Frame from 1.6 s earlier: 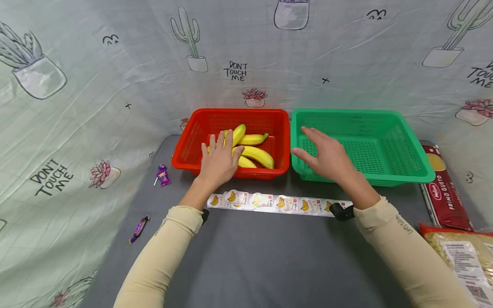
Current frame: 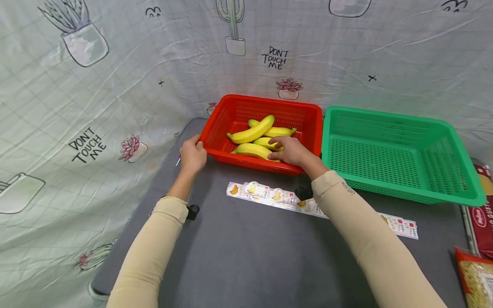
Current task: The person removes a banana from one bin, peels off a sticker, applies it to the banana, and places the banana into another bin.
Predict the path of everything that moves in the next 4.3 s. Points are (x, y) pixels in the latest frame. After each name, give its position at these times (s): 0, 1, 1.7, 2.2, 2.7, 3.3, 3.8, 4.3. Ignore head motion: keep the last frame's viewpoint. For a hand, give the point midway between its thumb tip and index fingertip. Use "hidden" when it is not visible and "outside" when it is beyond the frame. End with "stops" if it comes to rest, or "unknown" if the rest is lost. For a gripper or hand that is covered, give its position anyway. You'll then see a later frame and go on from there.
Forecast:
yellow banana: (256, 150) (255, 148) (260, 138) (275, 133) (306, 185) (315, 223) stops
left hand: (198, 138) (198, 138) (198, 138) (198, 138) (199, 139) (198, 139) (195, 139) (221, 170)
right hand: (267, 150) (265, 151) (268, 143) (287, 139) (318, 195) (322, 229) stops

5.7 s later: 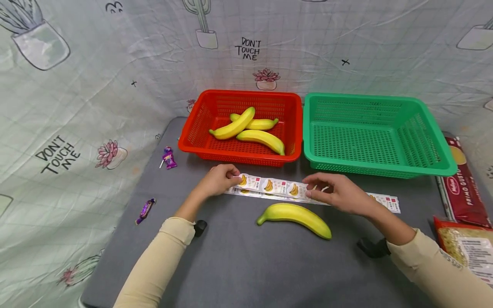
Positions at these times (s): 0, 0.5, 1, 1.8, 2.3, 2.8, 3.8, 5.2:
white sticker with banana picture: (248, 181) (259, 184) (261, 185) (261, 184) (265, 183) (281, 182) (288, 182) (295, 184)
white sticker with banana picture: (274, 186) (286, 191) (286, 195) (286, 195) (280, 191) (263, 188) (267, 186) (267, 186)
left hand: (239, 180) (251, 184) (253, 184) (249, 179) (240, 178) (227, 180) (272, 177) (284, 181)
right hand: (303, 191) (261, 179) (259, 182) (261, 181) (265, 181) (281, 180) (291, 181) (305, 192)

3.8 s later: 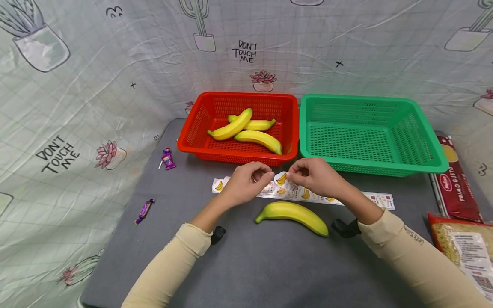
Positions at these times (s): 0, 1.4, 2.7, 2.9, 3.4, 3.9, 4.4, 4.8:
white sticker with banana picture: (285, 181) (292, 182) (295, 209) stops
left hand: (270, 176) (281, 179) (287, 209) stops
right hand: (288, 180) (302, 190) (305, 215) (306, 215) (303, 207) (299, 211) (303, 214) (305, 203)

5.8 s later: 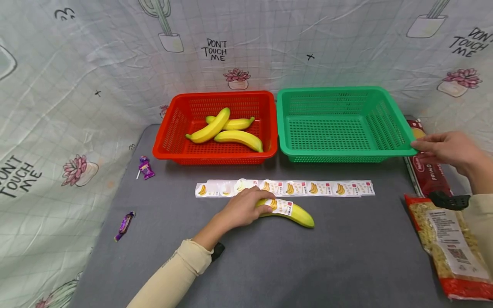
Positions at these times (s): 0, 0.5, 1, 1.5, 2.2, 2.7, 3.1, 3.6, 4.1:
yellow banana: (280, 208) (280, 209) (310, 170) (335, 126) (337, 148) (336, 147) (326, 149) stops
white sticker with banana picture: (280, 206) (279, 207) (306, 168) (332, 125) (338, 145) (337, 145) (331, 147) stops
left hand: (273, 205) (272, 205) (295, 169) (324, 125) (331, 142) (331, 134) (278, 93) (151, 138) (156, 145)

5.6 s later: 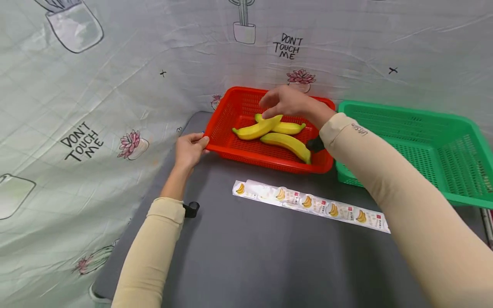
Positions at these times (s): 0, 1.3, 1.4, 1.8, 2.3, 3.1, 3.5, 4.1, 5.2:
yellow banana: (260, 129) (261, 129) (262, 126) (278, 118) (338, 220) (334, 252) stops
left hand: (205, 136) (204, 137) (204, 137) (205, 137) (208, 137) (207, 137) (204, 145) (274, 185) (274, 187)
right hand: (261, 111) (252, 127) (253, 123) (281, 119) (345, 224) (337, 256) stops

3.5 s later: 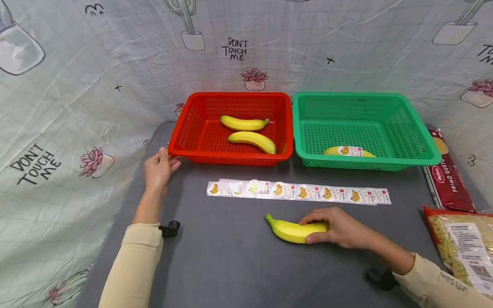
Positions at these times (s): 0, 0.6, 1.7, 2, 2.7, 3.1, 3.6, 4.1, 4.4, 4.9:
white sticker with banana picture: (258, 187) (258, 187) (258, 186) (259, 186) (265, 188) (266, 190) (266, 188) (267, 187) (271, 187) (289, 185)
left hand: (168, 150) (240, 180) (241, 182) (242, 181) (247, 184) (250, 185) (249, 185) (246, 185) stops
right hand: (301, 235) (302, 234) (302, 234) (302, 229) (268, 183) (262, 185) (263, 183) (264, 181) (269, 181) (289, 178)

